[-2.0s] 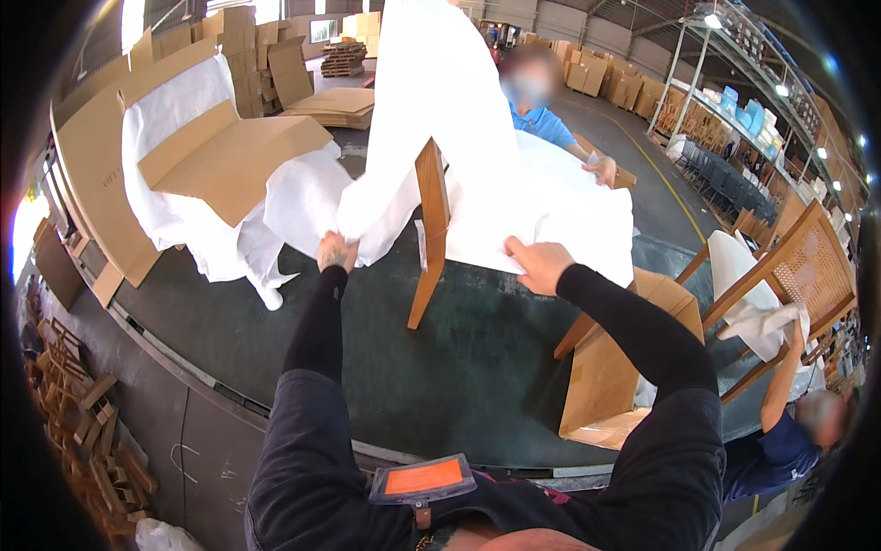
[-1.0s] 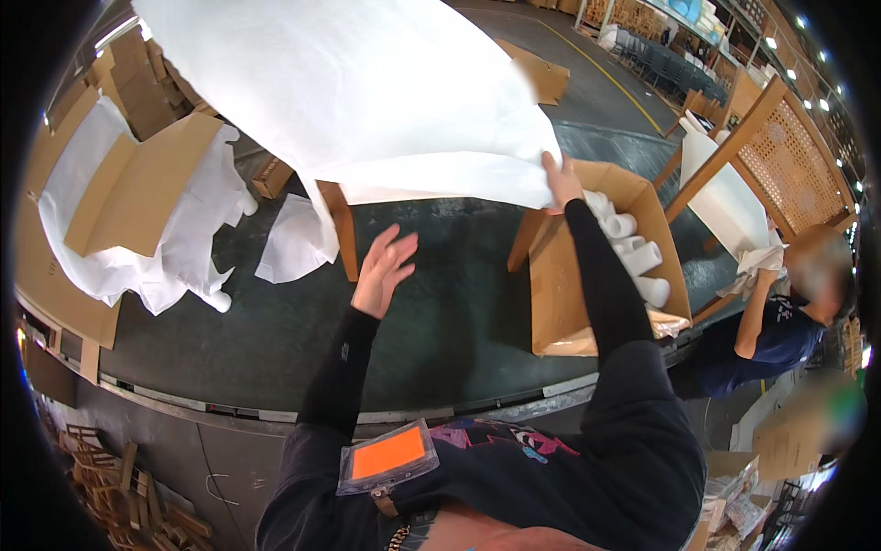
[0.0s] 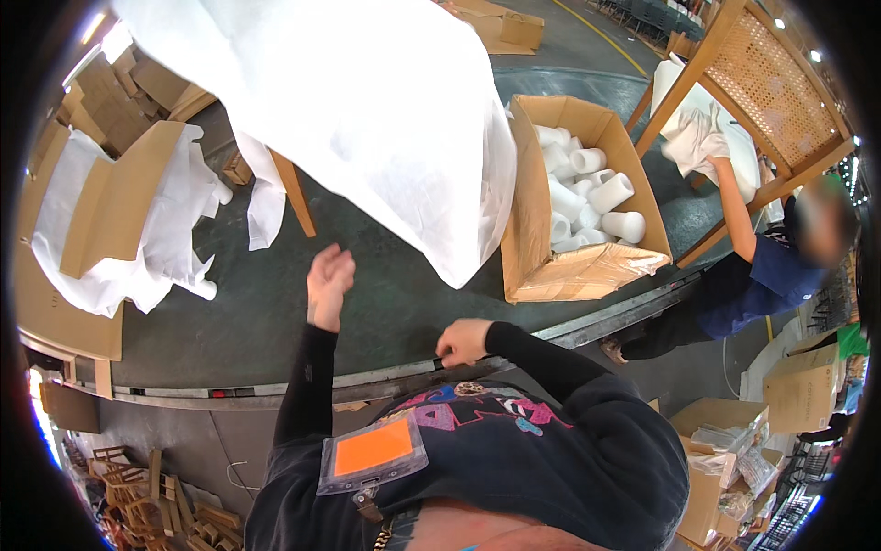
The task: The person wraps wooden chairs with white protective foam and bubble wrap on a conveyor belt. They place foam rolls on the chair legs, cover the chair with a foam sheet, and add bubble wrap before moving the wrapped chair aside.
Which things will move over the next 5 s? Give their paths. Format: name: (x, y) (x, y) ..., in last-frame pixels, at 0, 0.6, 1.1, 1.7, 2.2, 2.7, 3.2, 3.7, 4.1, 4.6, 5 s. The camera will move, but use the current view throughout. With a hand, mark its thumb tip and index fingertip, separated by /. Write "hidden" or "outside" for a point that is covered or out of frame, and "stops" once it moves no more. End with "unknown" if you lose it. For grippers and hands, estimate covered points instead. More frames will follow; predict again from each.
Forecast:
wooden cane-back chair: (355, 117) (355, 117) (355, 117) (355, 117) (355, 117) (355, 117) (355, 117) (355, 117) (355, 117) (347, 71) (337, 66)
large white foam sheet: (365, 96) (365, 96) (365, 96) (365, 96) (365, 96) (343, 34) (329, 43) (341, 30) (383, 16) (414, 23) (400, 19)
white foam roll: hidden (612, 191) (636, 149) (475, 256) (469, 248) stops
white foam roll: hidden hidden hidden (389, 234) (372, 265) (347, 297) (271, 256) (301, 225) (339, 199) (303, 214) (302, 200)
left hand: (349, 263)/(343, 250) (450, 304)/(456, 297) (546, 207)/(539, 205) (369, 223)/(363, 221) (332, 219)/(324, 231) (272, 171)/(266, 171) (233, 207)/(236, 203) (259, 161)/(260, 152) (307, 120)/(294, 119) (303, 116)/(290, 112) (299, 118)/(284, 112)
right hand: (453, 357)/(458, 353) (565, 217)/(579, 194) (618, 151)/(632, 144) (460, 267)/(487, 252) (349, 273)/(358, 236) (324, 307)/(327, 277) (265, 267)/(262, 237) (285, 234)/(288, 203) (327, 206)/(337, 178) (286, 217)/(308, 207) (284, 200)/(302, 185)

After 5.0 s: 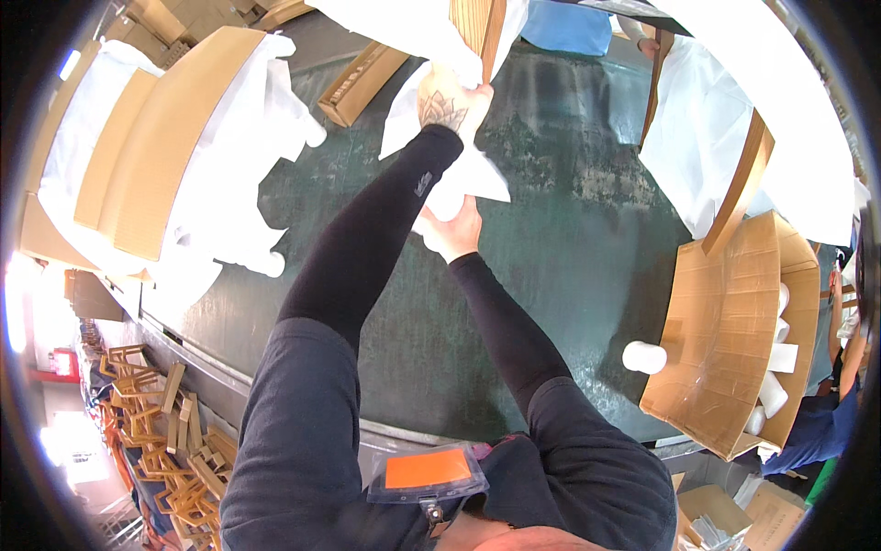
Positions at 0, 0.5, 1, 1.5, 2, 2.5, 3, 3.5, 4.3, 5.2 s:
wooden cane-back chair: (640, 55) (640, 75) (598, 29) (690, 36) (649, 18) (639, 25) (658, 28) (622, 11) (586, 9) outside
large white foam sheet: (736, 41) (760, 96) outside (708, 2) (749, 26) (699, 26) (710, 46) (698, 22) (663, 104) outside
white foam roll: (644, 358) (644, 358) (644, 358) (644, 358) (644, 358) (644, 358) (644, 358) (644, 358) (676, 310) (687, 215)
white foam roll: (445, 201) (438, 206) (435, 194) (438, 184) stops
open cardboard box of foam rolls: (734, 331) (734, 331) (747, 323) (773, 322) (779, 327) stops
left hand: (483, 82)/(453, 62) (465, 78)/(438, 58) (448, 90)/(427, 76) (756, 126)/(719, 95) unknown
right hand: (422, 203)/(452, 183) (477, 210)/(427, 195) (735, 332)/(775, 304) (772, 327)/(806, 302) (710, 214)/(720, 205) (641, 253)/(653, 237) (662, 272)/(677, 249) (674, 188)/(691, 175) (649, 317)/(669, 297) (665, 216)/(681, 193)

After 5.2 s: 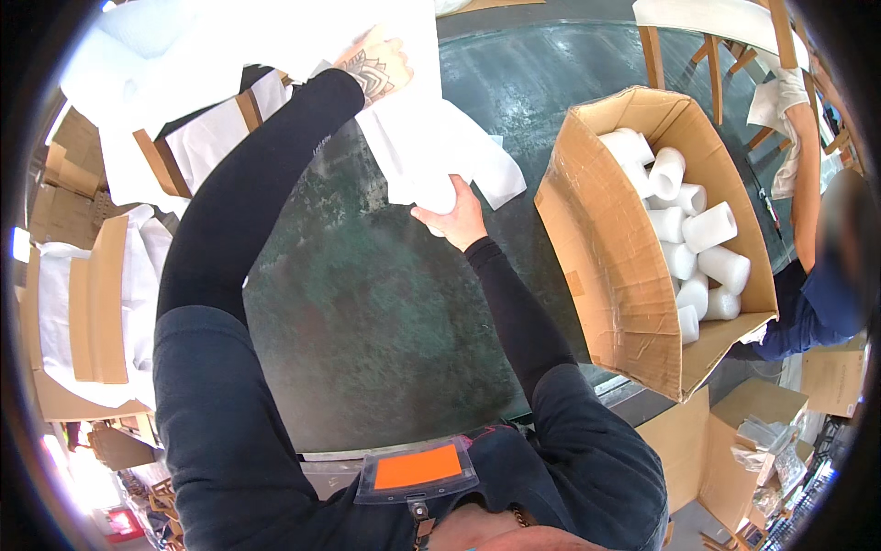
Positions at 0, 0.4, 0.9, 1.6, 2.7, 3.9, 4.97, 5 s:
wooden cane-back chair: (255, 83) (268, 80) (277, 141) (222, 225) (201, 271) (169, 341) (169, 367) (170, 367)
large white foam sheet: (268, 41) (275, 38) (263, 104) (263, 104) (203, 219) (165, 301) (162, 332) (163, 332)
white foam roll: (435, 197) (441, 183) (454, 235) hidden hidden hidden hidden hidden
open cardboard box of foam rolls: (654, 237) (654, 237) (654, 237) (630, 173) (546, 100) stops
left hand: (400, 79)/(399, 71) (411, 81)/(410, 77) (433, 142)/(439, 124) (331, 385)/(326, 376) (76, 326)/(76, 327) (118, 441)/(117, 426) (124, 447)/(118, 433) (124, 446)/(118, 433)
right hand: (423, 208)/(443, 172) (481, 176)/(432, 168) (557, 346)/(562, 329) (603, 210)/(610, 194) (405, 191)/(445, 136) (373, 366)/(440, 256) (333, 395)/(312, 331) (334, 394)/(313, 329)

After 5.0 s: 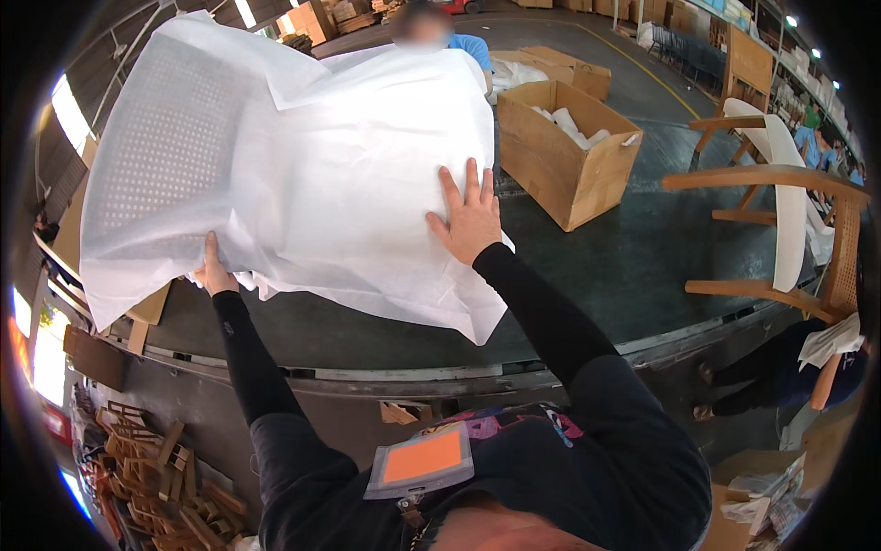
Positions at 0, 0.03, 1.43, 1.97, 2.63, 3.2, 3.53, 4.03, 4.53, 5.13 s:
wooden cane-back chair: (310, 193) (310, 193) (320, 185) (324, 192) (354, 216) (300, 178) (300, 168) (297, 166) (263, 157) (177, 146)
large white foam sheet: (310, 179) (310, 180) (301, 174) (307, 187) (349, 211) (283, 170) (274, 156) (271, 154) (237, 162) (161, 160)
white foam roll: (351, 257) (351, 257) (351, 257) (351, 257) (351, 257) (351, 257) (351, 257) (345, 261) (411, 255) outside
left hand: (211, 231)/(205, 229) (212, 231)/(205, 228) (224, 200)/(219, 204) (230, 191)/(223, 188) (228, 183)/(215, 192) (229, 175)/(223, 190) (203, 221)/(192, 192) (165, 120)/(163, 113) (158, 176)/(171, 166) (235, 237)/(242, 227)
right hand: (431, 216)/(445, 170) (432, 216)/(446, 169) (437, 179)/(449, 146) (444, 171)/(455, 141) (391, 242)/(387, 246) (392, 193)/(387, 178) (419, 196)/(423, 184) (413, 184)/(416, 177) (345, 101)/(382, 100) (120, 149)/(119, 118)

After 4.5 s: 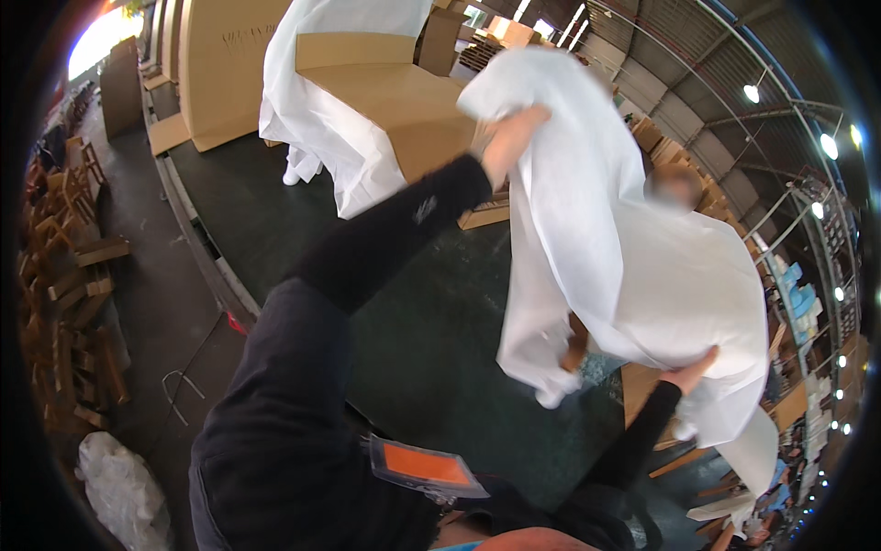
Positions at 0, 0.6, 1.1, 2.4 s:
wooden cane-back chair: (619, 262) (522, 82) (398, 79) (368, 68)
large white foam sheet: (613, 241) (510, 70) (363, 150) (378, 104)
white foam roll: (551, 395) (792, 108) outside hidden
left hand: (534, 103)/(531, 107) (426, 229)/(443, 228) (369, 237)/(382, 229) (345, 146)/(363, 151)
right hand: (714, 330)/(699, 327) outside (279, 66)/(291, 43) (364, 57)/(421, 37)

